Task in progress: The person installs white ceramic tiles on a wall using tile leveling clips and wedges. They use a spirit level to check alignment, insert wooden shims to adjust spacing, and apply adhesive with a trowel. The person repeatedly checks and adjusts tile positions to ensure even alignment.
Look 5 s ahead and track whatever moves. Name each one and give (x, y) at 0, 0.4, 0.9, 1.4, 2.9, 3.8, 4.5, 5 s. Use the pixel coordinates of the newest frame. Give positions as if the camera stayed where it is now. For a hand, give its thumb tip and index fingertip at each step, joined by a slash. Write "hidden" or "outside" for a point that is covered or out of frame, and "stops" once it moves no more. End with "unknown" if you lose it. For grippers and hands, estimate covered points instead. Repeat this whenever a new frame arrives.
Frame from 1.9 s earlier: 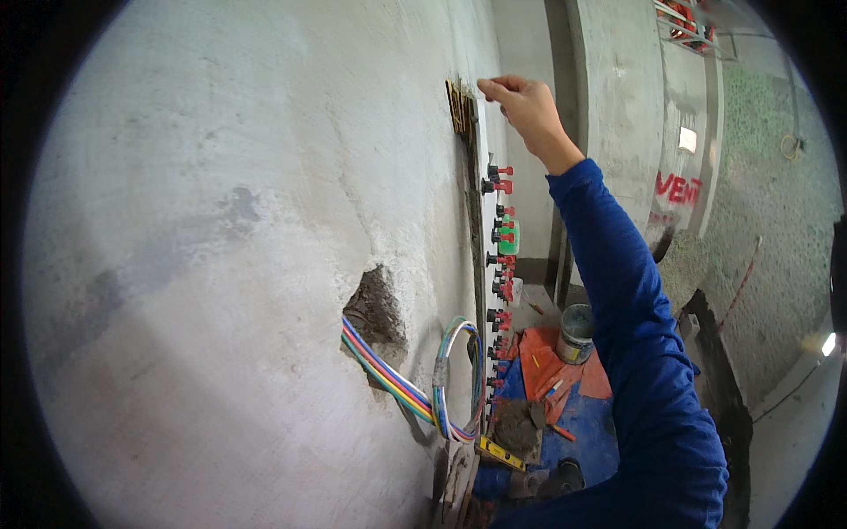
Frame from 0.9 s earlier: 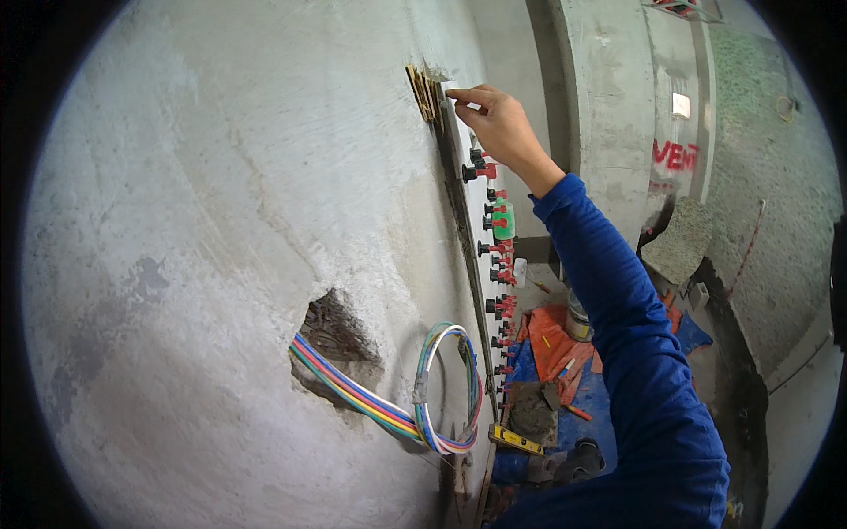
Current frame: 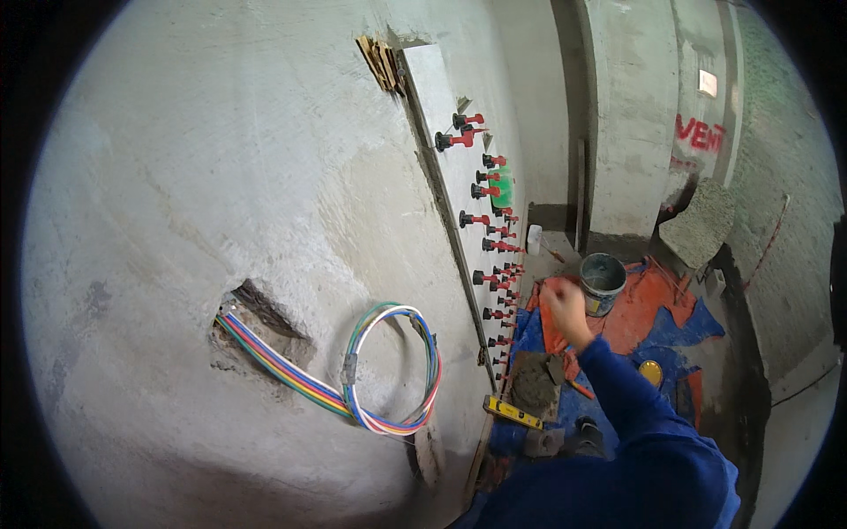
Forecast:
yellow spirit level: (513, 414) (513, 414) (513, 414) (513, 414) (548, 376) (513, 129) (466, 155) (468, 155)
left hand: outside outside outside outside outside outside/(309, 527) (359, 498)/(349, 490) (362, 464)/(355, 459)
right hand: (547, 293)/(556, 297) (638, 397)/(642, 397) (602, 379)/(606, 377) (584, 394)/(594, 394) (539, 379)/(542, 358) (497, 95)/(495, 85) (451, 127)/(455, 115) (454, 124)/(460, 114)

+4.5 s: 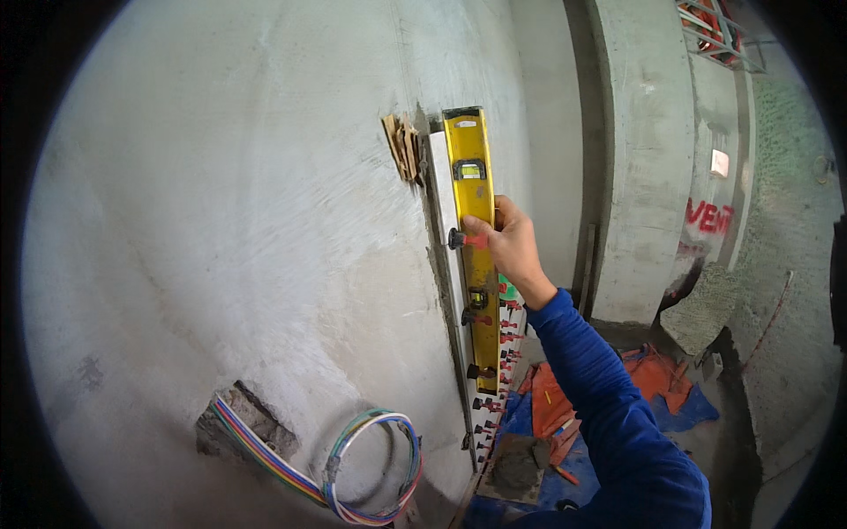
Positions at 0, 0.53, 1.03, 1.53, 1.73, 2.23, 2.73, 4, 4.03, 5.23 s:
yellow spirit level: (478, 251) (472, 252) (468, 253) (468, 254) (468, 254) (469, 253) (470, 254) (471, 257) (472, 256) (499, 250)
left hand: outside outside/(324, 527) outside/(324, 527) outside/(322, 528) outside/(322, 528) outside outside outside outside outside

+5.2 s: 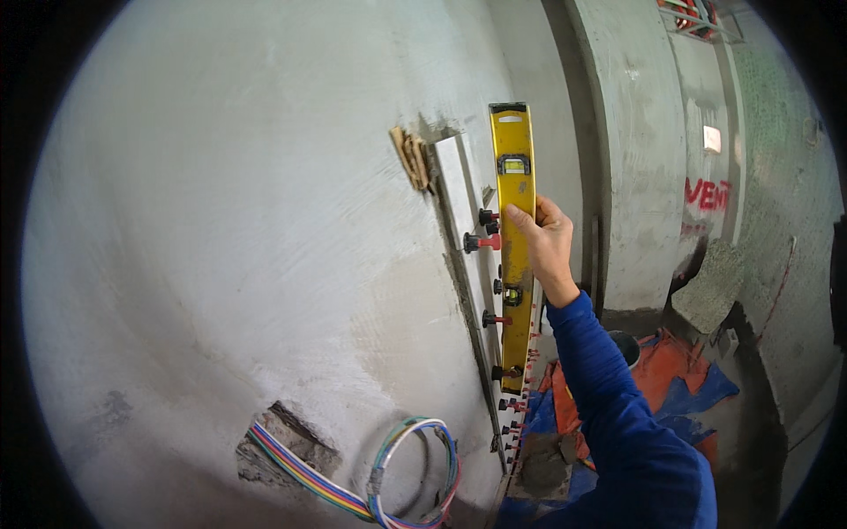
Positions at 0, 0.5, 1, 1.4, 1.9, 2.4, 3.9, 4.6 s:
yellow spirit level: (516, 249) (615, 286) (653, 352) (674, 359) (672, 362) (675, 359) (672, 361) (610, 324)
left hand: outside outside (424, 126)/(416, 126) (408, 139)/(387, 136) (403, 142)/(377, 134) (405, 140)/(380, 133) (423, 118)/(394, 125) (282, 42)/(253, 44)
right hand: (511, 208)/(513, 198) (615, 265)/(611, 254) (651, 342)/(649, 337) (674, 352)/(672, 354) (673, 357)/(671, 358) (674, 355)/(674, 357) (671, 356)/(672, 359) (606, 314)/(605, 306)

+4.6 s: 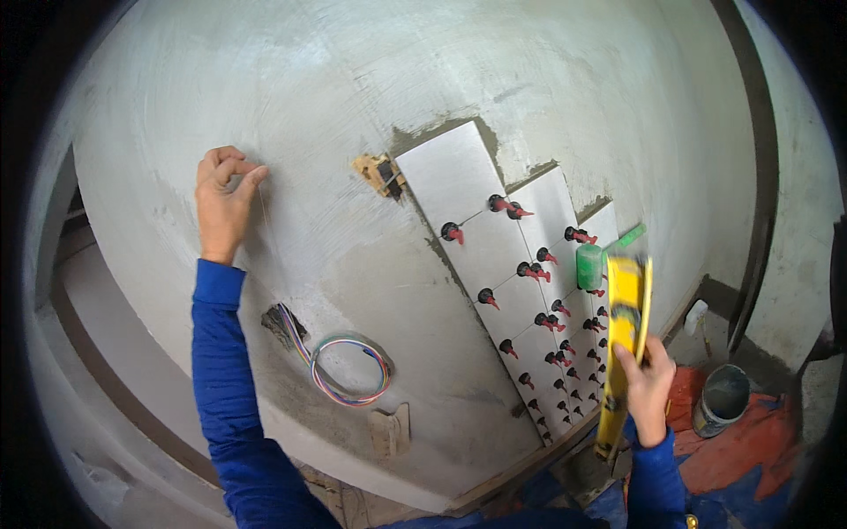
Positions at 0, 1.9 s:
yellow spirit level: (621, 364) (501, 246)
left hand: (258, 165)/(250, 170) (205, 186)/(211, 177)
right hand: (621, 350)/(632, 339) (488, 211)/(499, 204)

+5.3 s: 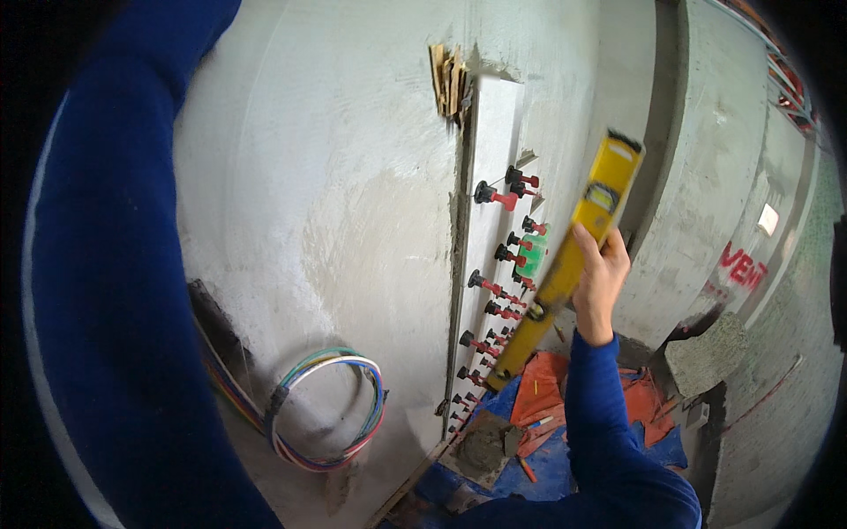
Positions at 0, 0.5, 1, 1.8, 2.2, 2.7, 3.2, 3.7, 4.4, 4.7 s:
yellow spirit level: (565, 268) (528, 425) (493, 470) (440, 473) (429, 475) stops
right hand: (582, 229)/(584, 223) (528, 411)/(532, 391) (489, 461)/(496, 450) (417, 466)/(435, 462) (435, 490)/(446, 483) (568, 473)/(572, 470) (622, 447)/(622, 448) (565, 424)/(565, 424) (534, 435)/(530, 432) (541, 427)/(534, 424)

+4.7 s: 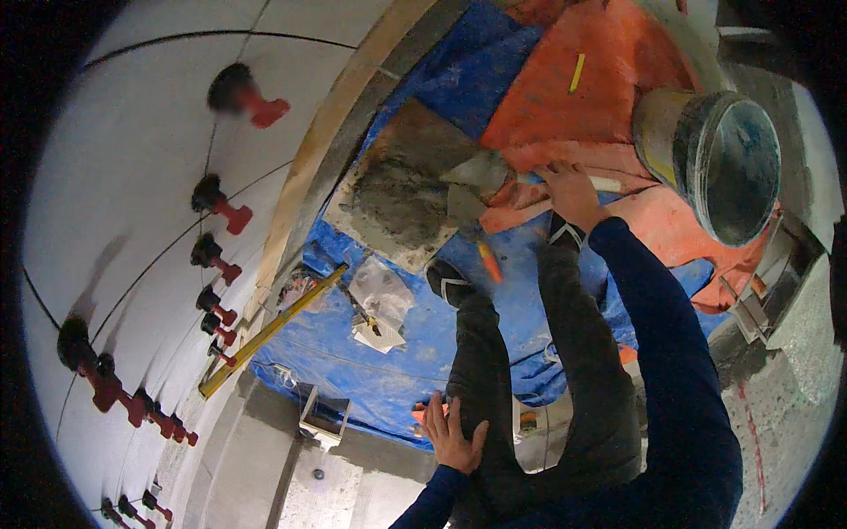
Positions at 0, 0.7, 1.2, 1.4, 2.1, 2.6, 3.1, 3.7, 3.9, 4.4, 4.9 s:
trowel with blue and white handle: (524, 179) (483, 159) outside hidden hidden hidden hidden hidden hidden hidden hidden
left hand: (484, 423)/(455, 399) (494, 416)/(464, 393) (409, 450)/(393, 431) outside/(241, 523) unknown
right hand: (547, 189)/(536, 170) (492, 162)/(490, 153) outside unknown

